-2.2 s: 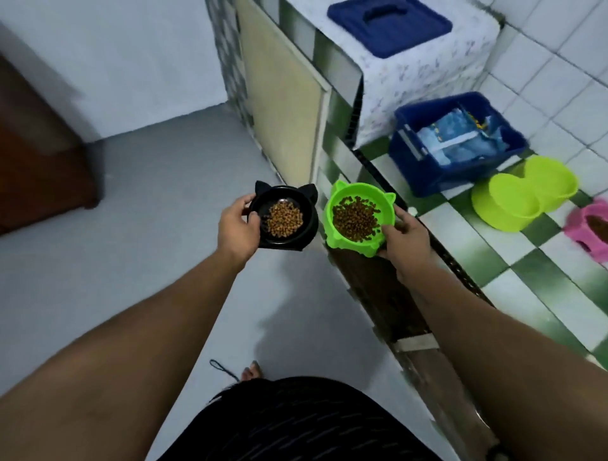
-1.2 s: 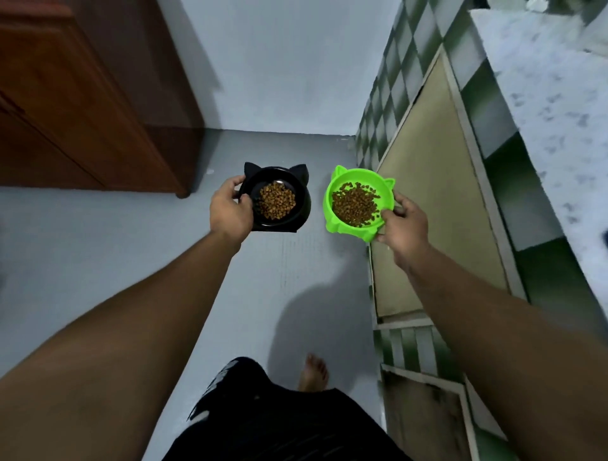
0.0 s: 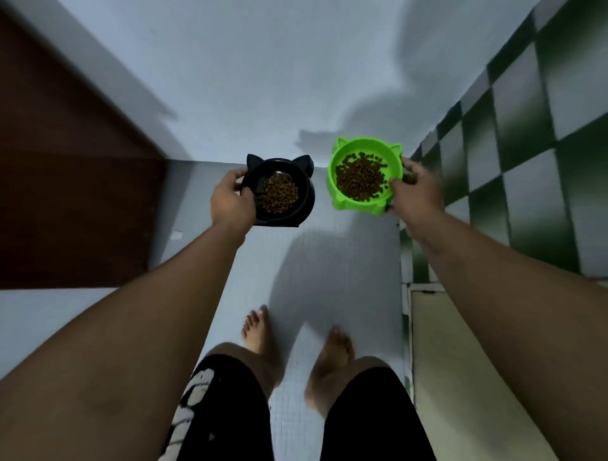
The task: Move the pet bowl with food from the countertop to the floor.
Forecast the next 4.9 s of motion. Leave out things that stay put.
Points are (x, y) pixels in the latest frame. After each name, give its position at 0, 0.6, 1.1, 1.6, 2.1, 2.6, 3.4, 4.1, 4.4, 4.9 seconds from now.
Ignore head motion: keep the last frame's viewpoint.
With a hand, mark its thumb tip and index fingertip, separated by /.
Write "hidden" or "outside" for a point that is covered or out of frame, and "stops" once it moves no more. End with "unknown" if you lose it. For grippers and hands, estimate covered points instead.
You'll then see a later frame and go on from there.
black cat-ear pet bowl: (279, 191) (294, 190) (294, 188) (292, 195) (291, 195) (291, 195) (291, 195) (291, 195) (291, 195) hidden
green cat-ear pet bowl: (364, 175) (337, 191) (337, 191) (336, 196) (335, 198) (335, 198) (335, 198) (335, 198) (335, 198) hidden
left hand: (243, 188)/(247, 171) (275, 189)/(278, 180) (278, 187)/(278, 179) (276, 196)/(275, 187) (287, 193)/(278, 182) (292, 148)/(282, 125) unknown
right hand: (388, 183)/(391, 158) (348, 193)/(352, 184) (349, 194)/(351, 186) (351, 202)/(348, 194) (346, 195)/(359, 189) (374, 151)/(383, 131) unknown

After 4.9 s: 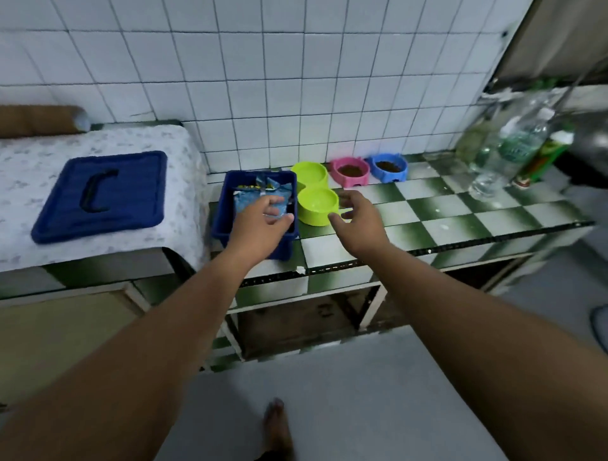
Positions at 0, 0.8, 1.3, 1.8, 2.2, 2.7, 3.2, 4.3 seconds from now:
pink cat-ear pet bowl: (350, 171) (350, 171) (350, 171) (352, 174) (355, 174) (363, 176) (364, 171) (219, 294)
blue cat-ear pet bowl: (389, 167) (389, 167) (389, 167) (389, 166) (392, 165) (400, 167) (409, 155) (274, 234)
left hand: (290, 213)/(284, 200) (352, 163)/(348, 158) (361, 166)/(347, 161) (345, 175)/(332, 175) (344, 174)/(335, 169) (352, 175)/(351, 168) (351, 164)/(344, 160) (188, 325)/(179, 312)
right hand: (330, 214)/(338, 197) (397, 160)/(401, 152) (410, 153)/(414, 149) (401, 165)/(401, 167) (408, 164)/(407, 160) (415, 165)/(412, 160) (427, 155)/(423, 148) (299, 222)/(283, 211)

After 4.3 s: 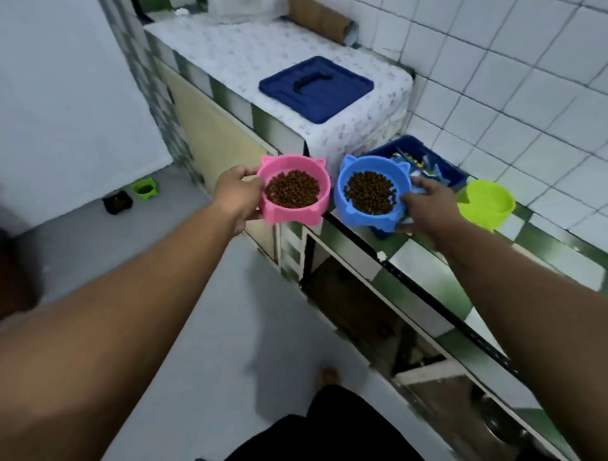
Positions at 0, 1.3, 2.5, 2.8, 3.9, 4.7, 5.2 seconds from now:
pink cat-ear pet bowl: (294, 189) (71, 170) (129, 220) stops
blue cat-ear pet bowl: (372, 192) (115, 142) (156, 209) stops
left hand: (260, 186)/(265, 175) (49, 173)/(48, 174) (118, 223)/(116, 222) (115, 224)/(115, 224) (104, 191)/(99, 188) (32, 108)/(24, 103) (90, 105)/(83, 95)
right hand: (402, 201)/(400, 182) (129, 137)/(126, 130) (163, 206)/(160, 201) (164, 205)/(164, 202) (124, 178)/(130, 172) (59, 94)/(67, 81) (124, 96)/(136, 80)

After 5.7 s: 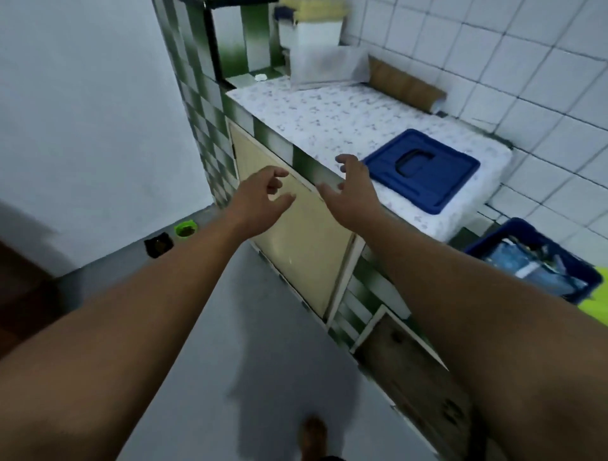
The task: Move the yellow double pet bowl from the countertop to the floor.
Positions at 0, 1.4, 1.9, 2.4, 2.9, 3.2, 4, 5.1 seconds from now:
yellow double pet bowl: (598, 299) (598, 299) (599, 314) outside outside outside outside (306, 298)
left hand: (294, 195)/(286, 176) outside/(572, 331) (597, 345)/(556, 324) (578, 333)/(556, 315) (578, 332)/(561, 315) (591, 331)/(578, 313) outside (223, 307)/(230, 299)
right hand: (319, 182)/(336, 160) outside outside outside outside outside outside (377, 287)/(374, 281)

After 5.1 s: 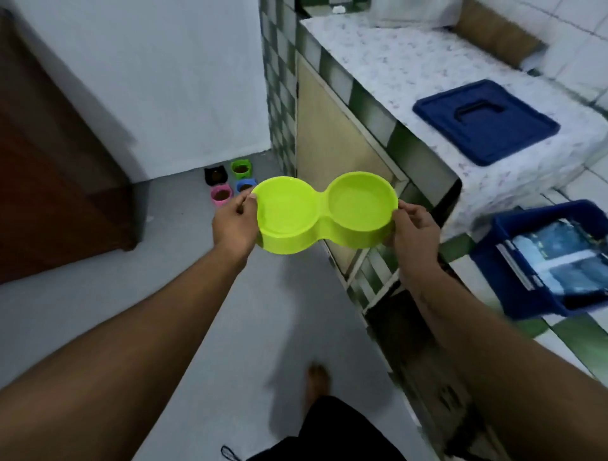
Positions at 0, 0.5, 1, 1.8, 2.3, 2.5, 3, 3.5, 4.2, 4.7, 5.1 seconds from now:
yellow double pet bowl: (324, 211) (215, 147) (170, 110) (169, 144) (180, 174) (185, 181) (186, 191) (185, 189) (182, 176) stops
left hand: (250, 196)/(257, 195) (157, 156)/(165, 157) (127, 123)/(129, 125) (153, 165)/(150, 163) (177, 191)/(169, 191) (184, 197)/(177, 197) (185, 203)/(180, 207) (184, 196)/(182, 205) (181, 169)/(172, 168) (169, 124)/(163, 125) (159, 99)/(154, 100)
right hand: (394, 214)/(392, 206) (269, 141)/(265, 135) (213, 106)/(209, 102) (189, 131)/(186, 129) (190, 161)/(183, 160) (193, 168)/(186, 168) (194, 179)/(190, 179) (190, 178)/(188, 173) (192, 164)/(195, 160) (191, 113)/(194, 111) (190, 85)/(194, 83)

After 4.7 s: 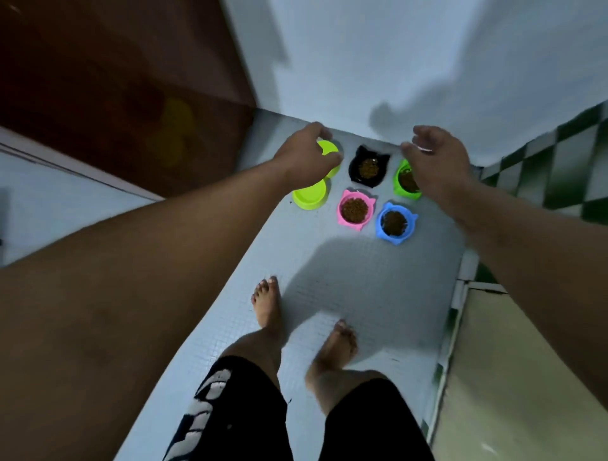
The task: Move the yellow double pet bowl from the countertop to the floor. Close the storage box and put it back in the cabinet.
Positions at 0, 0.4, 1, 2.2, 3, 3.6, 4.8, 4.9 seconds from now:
left hand: (340, 153)/(329, 140) (339, 187)/(327, 164) outside unknown
right hand: (404, 144)/(414, 132) (475, 202)/(492, 173) outside unknown

